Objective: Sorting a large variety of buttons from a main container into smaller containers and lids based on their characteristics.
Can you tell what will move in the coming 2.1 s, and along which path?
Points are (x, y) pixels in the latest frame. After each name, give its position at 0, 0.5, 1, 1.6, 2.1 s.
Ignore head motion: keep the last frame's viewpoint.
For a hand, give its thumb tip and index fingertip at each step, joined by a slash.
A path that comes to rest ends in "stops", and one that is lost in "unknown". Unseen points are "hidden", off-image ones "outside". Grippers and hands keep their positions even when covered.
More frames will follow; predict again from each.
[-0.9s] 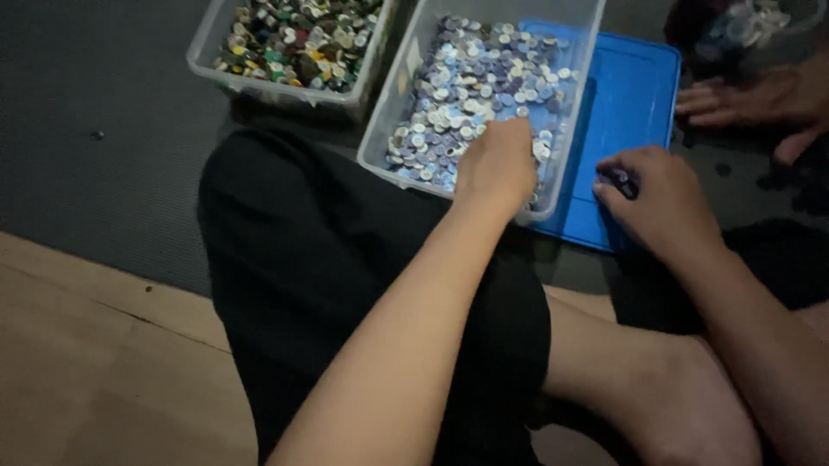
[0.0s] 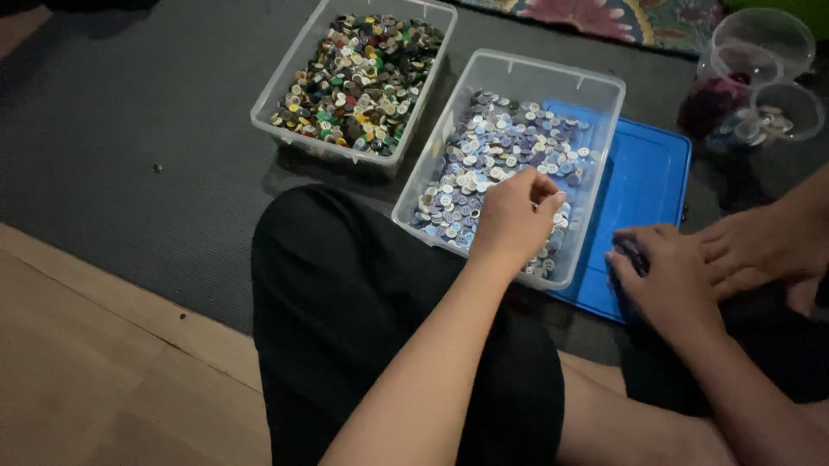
left hand: (556, 202)/(553, 202) (561, 198)/(558, 197) (511, 197)/(514, 182) (527, 206)/(531, 210) (578, 196)/(571, 211)
right hand: (619, 260)/(623, 239) (606, 241)/(605, 218) (611, 254)/(612, 226) (611, 249)/(601, 232) (589, 238)/(596, 217)

